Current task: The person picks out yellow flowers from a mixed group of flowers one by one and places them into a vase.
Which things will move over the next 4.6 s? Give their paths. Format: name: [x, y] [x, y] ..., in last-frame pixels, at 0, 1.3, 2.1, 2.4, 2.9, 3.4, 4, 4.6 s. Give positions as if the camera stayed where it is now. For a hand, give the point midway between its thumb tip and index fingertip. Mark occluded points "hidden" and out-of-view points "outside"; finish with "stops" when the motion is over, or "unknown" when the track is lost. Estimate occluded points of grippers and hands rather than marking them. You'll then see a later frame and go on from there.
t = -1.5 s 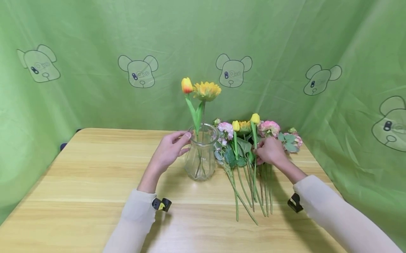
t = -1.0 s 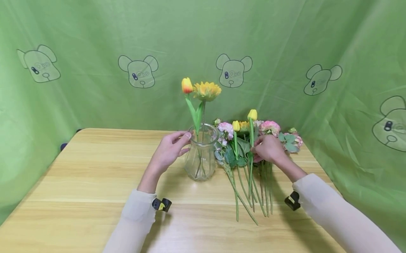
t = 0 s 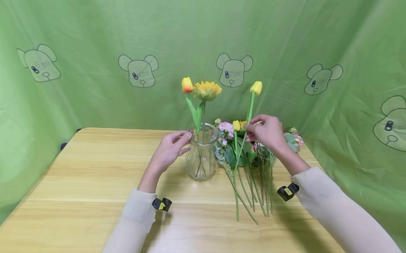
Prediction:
yellow tulip: [251, 112] [251, 87] [234, 101] [227, 105] [217, 116] stops
right hand: [256, 125] [250, 101] [233, 118] [229, 120] [223, 126] [226, 125] [248, 123] [260, 142]

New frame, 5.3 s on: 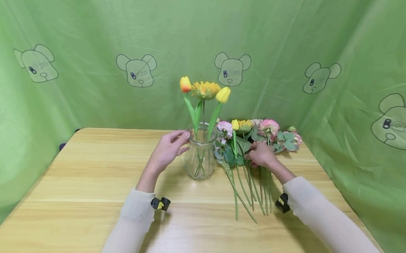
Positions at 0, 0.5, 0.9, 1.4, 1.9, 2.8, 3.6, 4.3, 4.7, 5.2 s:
yellow sunflower with leaves: [244, 143] [244, 143] [245, 143] [246, 139] [248, 133] [252, 110] [261, 89] [272, 79] [269, 80] [255, 87]
right hand: [255, 153] [254, 155] [254, 154] [255, 152] [257, 148] [255, 127] [259, 105] [264, 92] [258, 97] [246, 105]

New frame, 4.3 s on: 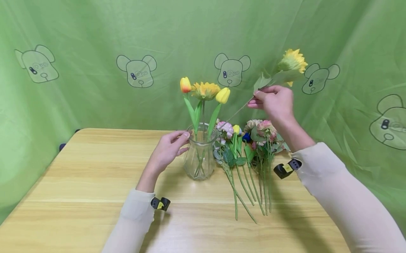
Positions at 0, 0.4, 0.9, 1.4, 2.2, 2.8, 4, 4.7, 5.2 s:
yellow sunflower with leaves: [271, 79] [268, 81] [254, 87] [241, 90] [213, 102] [210, 105] stops
right hand: [264, 92] [257, 97] [246, 106] [233, 114] [216, 126] [215, 127] [243, 129] [247, 149] [246, 160]

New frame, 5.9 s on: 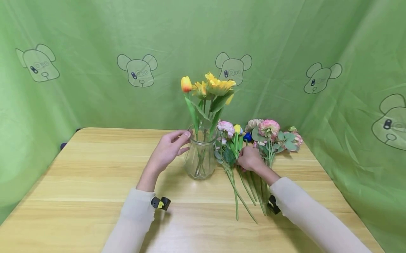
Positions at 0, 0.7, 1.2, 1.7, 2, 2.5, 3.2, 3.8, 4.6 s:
yellow tulip: [237, 147] [239, 140] [242, 135] [244, 121] [246, 115] [251, 108] [268, 95] [257, 97] [233, 112]
right hand: [250, 160] [250, 151] [251, 145] [252, 131] [251, 126] [255, 121] [267, 105] [255, 109] [230, 129]

